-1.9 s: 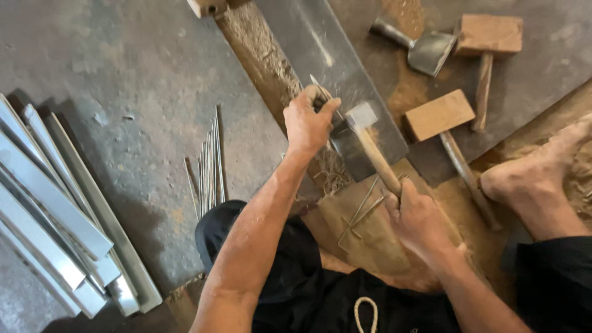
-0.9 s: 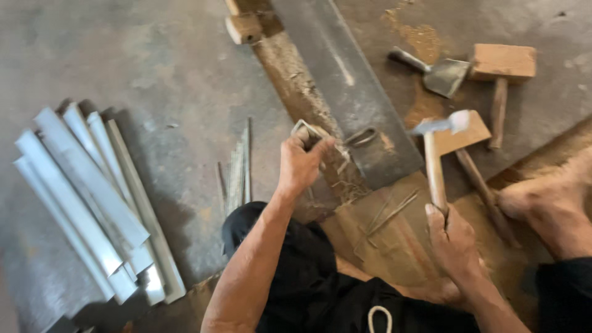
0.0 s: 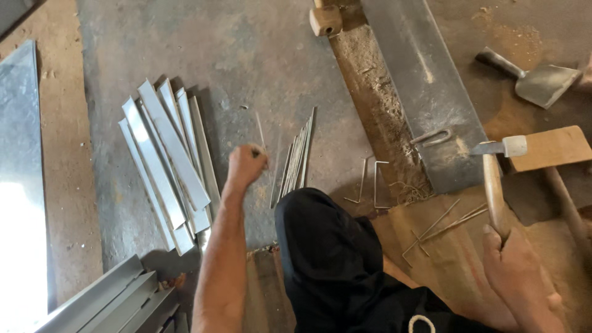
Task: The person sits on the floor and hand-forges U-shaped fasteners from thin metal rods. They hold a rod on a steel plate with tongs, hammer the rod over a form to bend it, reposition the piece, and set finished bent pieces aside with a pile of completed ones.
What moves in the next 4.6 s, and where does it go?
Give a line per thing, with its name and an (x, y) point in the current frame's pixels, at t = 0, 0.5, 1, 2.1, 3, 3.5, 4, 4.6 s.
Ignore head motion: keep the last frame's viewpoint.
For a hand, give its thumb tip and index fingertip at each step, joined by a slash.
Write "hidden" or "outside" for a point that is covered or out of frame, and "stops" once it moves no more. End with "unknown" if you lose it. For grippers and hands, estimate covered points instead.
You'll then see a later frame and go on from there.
metal hammer with wooden handle: (494, 189) (485, 194) (481, 189) (473, 168) (464, 173) (490, 191) stops
thin metal rod: (261, 139) (391, 122) (413, 114) (420, 111) (420, 111) (409, 99) (406, 99) (408, 118)
left hand: (265, 153)/(265, 154) (393, 101)/(394, 97) (420, 108)/(416, 111) (428, 106)/(422, 110) (433, 107)/(418, 109) (420, 93)/(403, 98) (398, 102)/(410, 101) (410, 101)/(410, 104)
right hand: (489, 229)/(501, 237) (481, 235)/(490, 243) (481, 232)/(490, 240) (473, 216)/(487, 218) (467, 212)/(481, 217) (482, 233)/(498, 236) (476, 230)/(492, 235) (476, 228)/(499, 229)

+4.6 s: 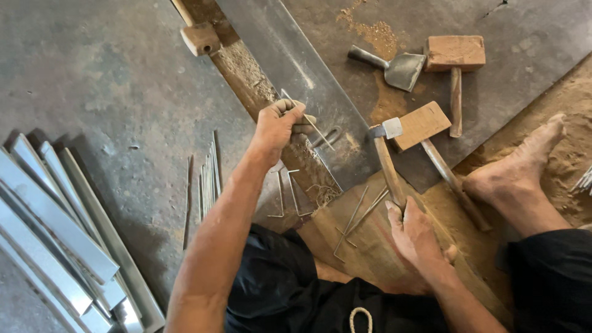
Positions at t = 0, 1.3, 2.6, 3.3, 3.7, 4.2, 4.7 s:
metal hammer with wooden handle: (390, 169) (359, 162) (380, 166) (395, 170) (395, 172) (383, 174) (383, 177)
thin metal rod: (308, 121) (318, 109) (322, 119) (314, 208) stops
thin metal rod: hidden hidden hidden hidden hidden (224, 124) (307, 111)
left hand: (302, 107)/(303, 110) (323, 106)/(319, 110) (329, 106)/(323, 107) (202, 189)/(197, 187) (205, 202)/(203, 204) (235, 131)/(231, 118) (304, 103)/(302, 103)
right hand: (390, 205)/(408, 200) (374, 205)/(383, 206) (383, 202)/(392, 205) (400, 210)/(411, 213) (399, 210)/(413, 215) (390, 211)/(401, 213) (390, 216)/(401, 219)

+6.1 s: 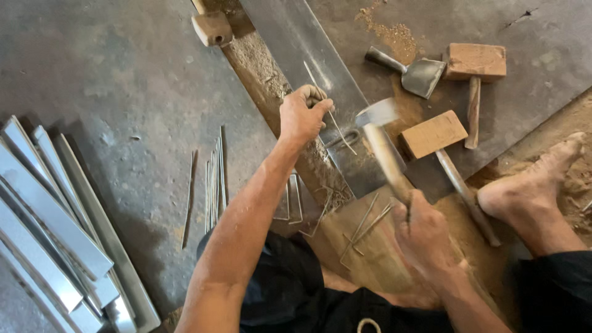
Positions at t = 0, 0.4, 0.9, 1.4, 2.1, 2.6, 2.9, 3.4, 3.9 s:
metal hammer with wooden handle: (387, 157) (397, 156) (376, 169) (400, 183) (396, 182) (389, 170) (380, 161) (390, 159) (366, 156)
thin metal rod: (327, 109) (330, 107) (332, 105) (315, 103) (326, 119) (331, 117) (328, 111) (327, 108) (323, 102)
left hand: (329, 102)/(326, 100) (333, 101)/(328, 102) (337, 105)/(329, 105) (308, 87)/(300, 86) (328, 106)/(327, 106) (325, 101)/(321, 104) (321, 94)/(316, 99) (322, 92)/(316, 96) (323, 90)/(317, 93)
right hand: (395, 205)/(405, 204) (397, 202)/(407, 203) (388, 208)/(396, 207) (402, 227)/(416, 223) (399, 225)/(411, 227) (398, 213)/(406, 217) (391, 202)/(400, 205) (390, 196)/(397, 193) (383, 198)/(396, 199)

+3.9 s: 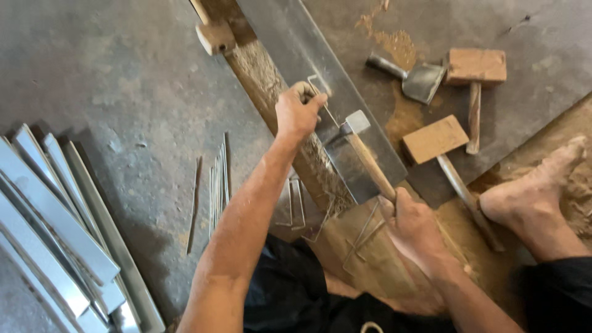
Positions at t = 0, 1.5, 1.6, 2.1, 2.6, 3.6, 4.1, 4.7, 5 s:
metal hammer with wooden handle: (367, 161) (395, 173) (395, 176) (401, 176) (408, 178) (402, 178) (402, 186) (377, 178) (387, 179)
thin metal rod: (325, 107) (314, 114) (296, 131) (314, 135) (301, 213) stops
thin metal rod: hidden hidden hidden hidden hidden (160, 168) (323, 120) stops
left hand: (324, 96)/(318, 99) (309, 104)/(308, 105) (304, 133)/(301, 135) (351, 140)/(343, 132) (221, 193)/(203, 191) (175, 174)/(171, 172) (325, 111)/(321, 112) (329, 114)/(323, 117) (329, 113)/(325, 116)
right hand: (385, 203)/(397, 204) (401, 216)/(408, 222) (402, 215)/(409, 221) (409, 223)/(416, 220) (414, 220)/(426, 225) (409, 220)/(419, 222) (409, 227)/(419, 231) (393, 222)/(400, 228) (397, 217)/(401, 221)

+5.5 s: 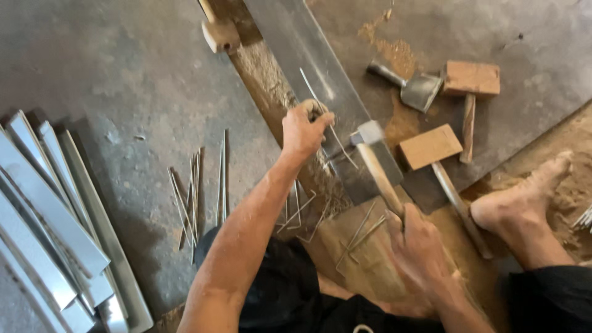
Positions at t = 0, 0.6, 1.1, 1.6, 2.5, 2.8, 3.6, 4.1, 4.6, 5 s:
metal hammer with wooden handle: (376, 172) (373, 178) (385, 175) (392, 190) (393, 187) (377, 179) (369, 174) (383, 172) (388, 184) (388, 179)
thin metal rod: (327, 119) (326, 112) (324, 108) (323, 99) (327, 125) (327, 127) (325, 119) (331, 117) (316, 124) (329, 122)
left hand: (330, 113)/(327, 115) (335, 116)/(328, 118) (332, 110)/(325, 109) (308, 115)/(329, 106) (326, 116)/(321, 119) (328, 117)/(323, 120) (330, 116)/(324, 118) (336, 116)/(328, 117) (322, 125)/(321, 123) (332, 117)/(325, 119)
right hand: (389, 216)/(397, 216) (387, 216)/(396, 218) (390, 218)/(399, 222) (393, 226)/(404, 229) (396, 225)/(407, 226) (386, 218)/(393, 222) (385, 217)/(396, 219) (389, 214)/(399, 213) (393, 220)/(402, 226) (391, 218)/(394, 222)

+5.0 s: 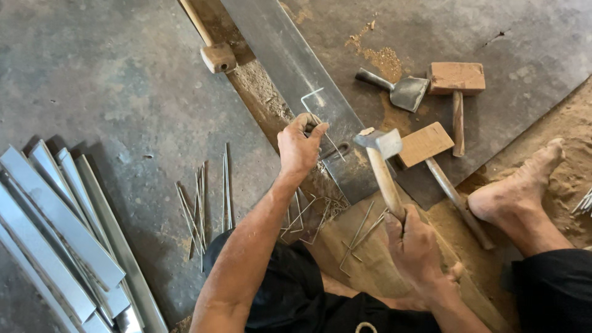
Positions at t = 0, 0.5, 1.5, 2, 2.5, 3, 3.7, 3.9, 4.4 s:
metal hammer with wooden handle: (384, 179) (397, 184) (396, 180) (390, 187) (386, 180) (371, 177) (380, 170) (364, 180) (374, 164)
thin metal rod: (322, 129) (312, 192) (309, 215) stops
thin metal rod: hidden hidden (170, 180) (311, 122) (318, 129) stops
left hand: (325, 123)/(319, 126) (312, 188)/(302, 181) (187, 192)/(177, 183) (314, 121)/(309, 113) (320, 121)/(314, 125) (324, 121)/(317, 128) stops
right hand: (389, 216)/(394, 220) (403, 222)/(415, 227) (399, 216)/(411, 221) (395, 223)/(409, 221) (395, 219)/(399, 217) (383, 213)/(391, 221) (389, 208)/(395, 211) (380, 217)/(394, 219) (385, 204)/(396, 207)

